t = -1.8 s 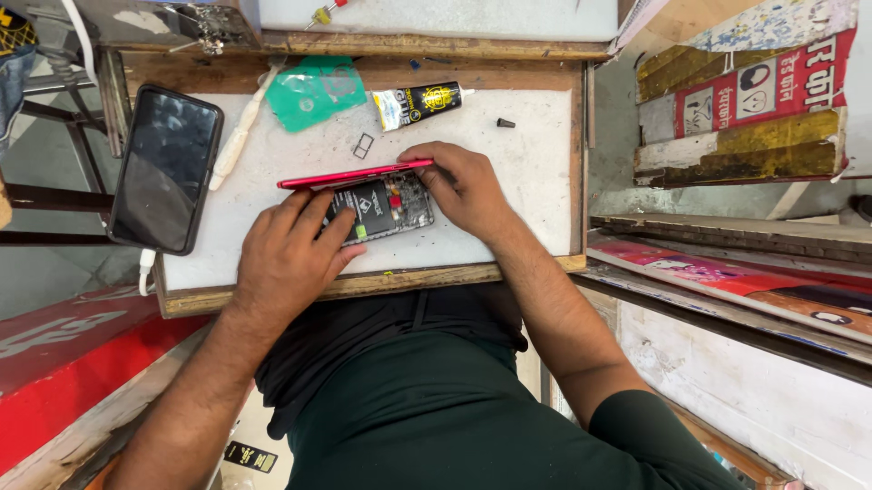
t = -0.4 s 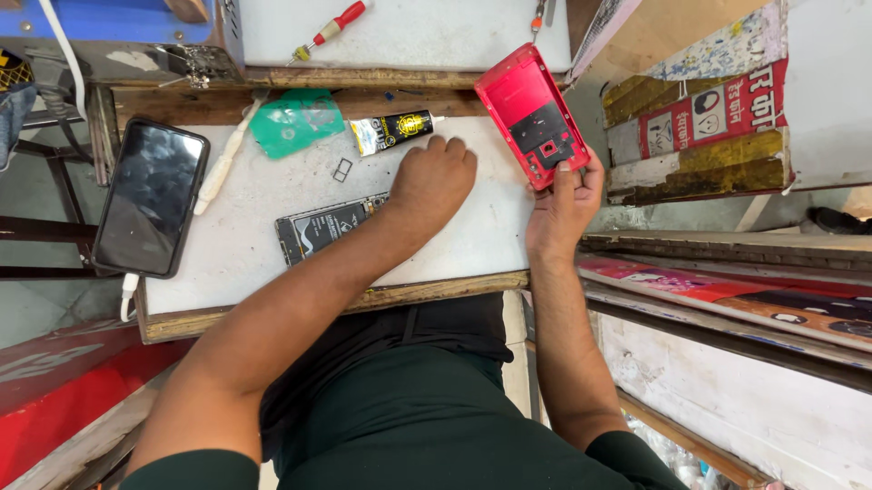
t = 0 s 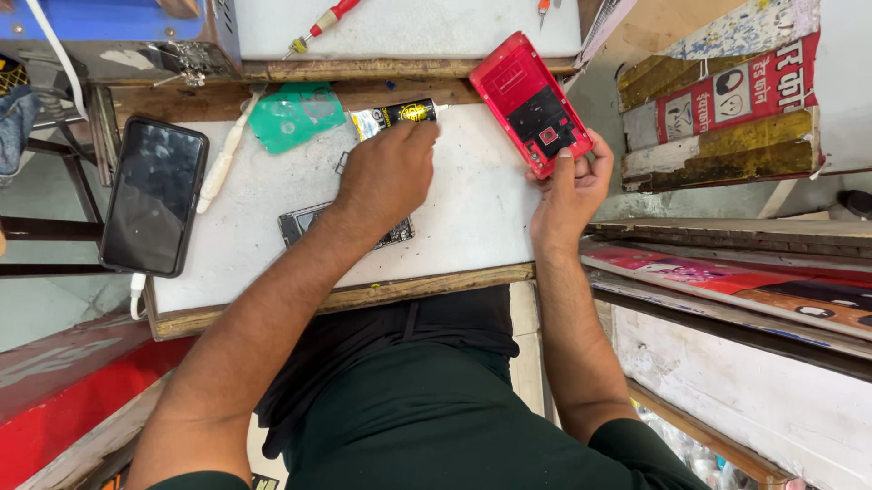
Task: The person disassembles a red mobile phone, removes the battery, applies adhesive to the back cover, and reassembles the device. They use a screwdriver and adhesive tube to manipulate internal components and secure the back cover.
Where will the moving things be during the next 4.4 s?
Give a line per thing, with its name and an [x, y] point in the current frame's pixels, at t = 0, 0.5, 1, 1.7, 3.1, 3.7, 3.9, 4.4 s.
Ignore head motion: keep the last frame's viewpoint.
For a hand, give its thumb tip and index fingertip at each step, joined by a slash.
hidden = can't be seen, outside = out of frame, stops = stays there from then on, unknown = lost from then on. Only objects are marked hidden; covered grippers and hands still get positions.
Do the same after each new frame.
red phone back cover: [530, 105] [522, 107] [521, 143] [487, 135] stops
red-handled screwdriver: [324, 22] [324, 22] [324, 22] [308, 12] [300, 207] [356, 216] stops
left hand: [448, 144]/[455, 124] [457, 153]/[455, 147] [326, 178]/[327, 174] [342, 50]/[314, 10] [332, 211]/[276, 163] [377, 232]/[345, 187] stops
right hand: [567, 143]/[587, 125] [563, 137]/[587, 117] [567, 159]/[580, 133] [518, 150]/[538, 115] [418, 213]/[408, 202] [414, 218]/[405, 206] stops

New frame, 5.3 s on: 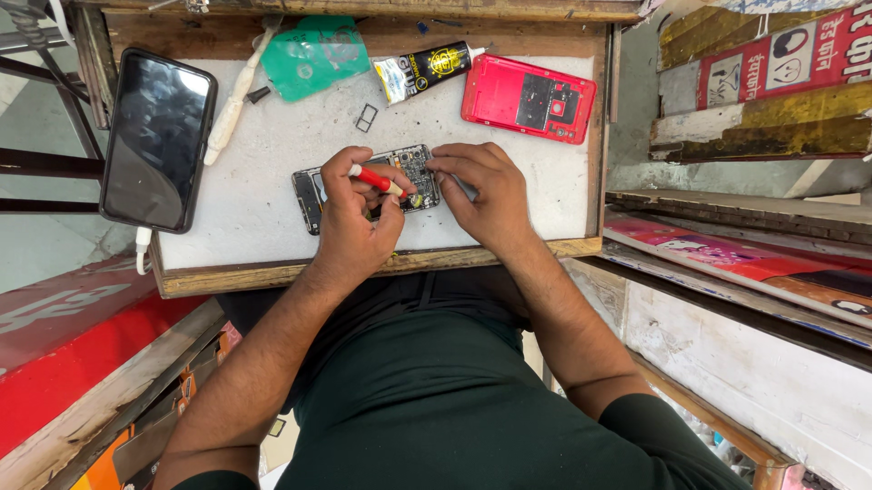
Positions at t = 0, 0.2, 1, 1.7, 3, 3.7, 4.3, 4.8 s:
left hand: [395, 196]/[370, 151] [399, 199]/[378, 155] [432, 209]/[438, 174] [422, 197]/[397, 151] [443, 215]/[476, 195] [447, 213]/[478, 198] [445, 208]/[479, 187] [445, 215]/[481, 201]
right hand: [443, 178]/[433, 164] [454, 169]/[442, 156] [464, 165]/[450, 152] [462, 170]/[445, 155] [440, 177]/[436, 161] [439, 185]/[438, 160] stops

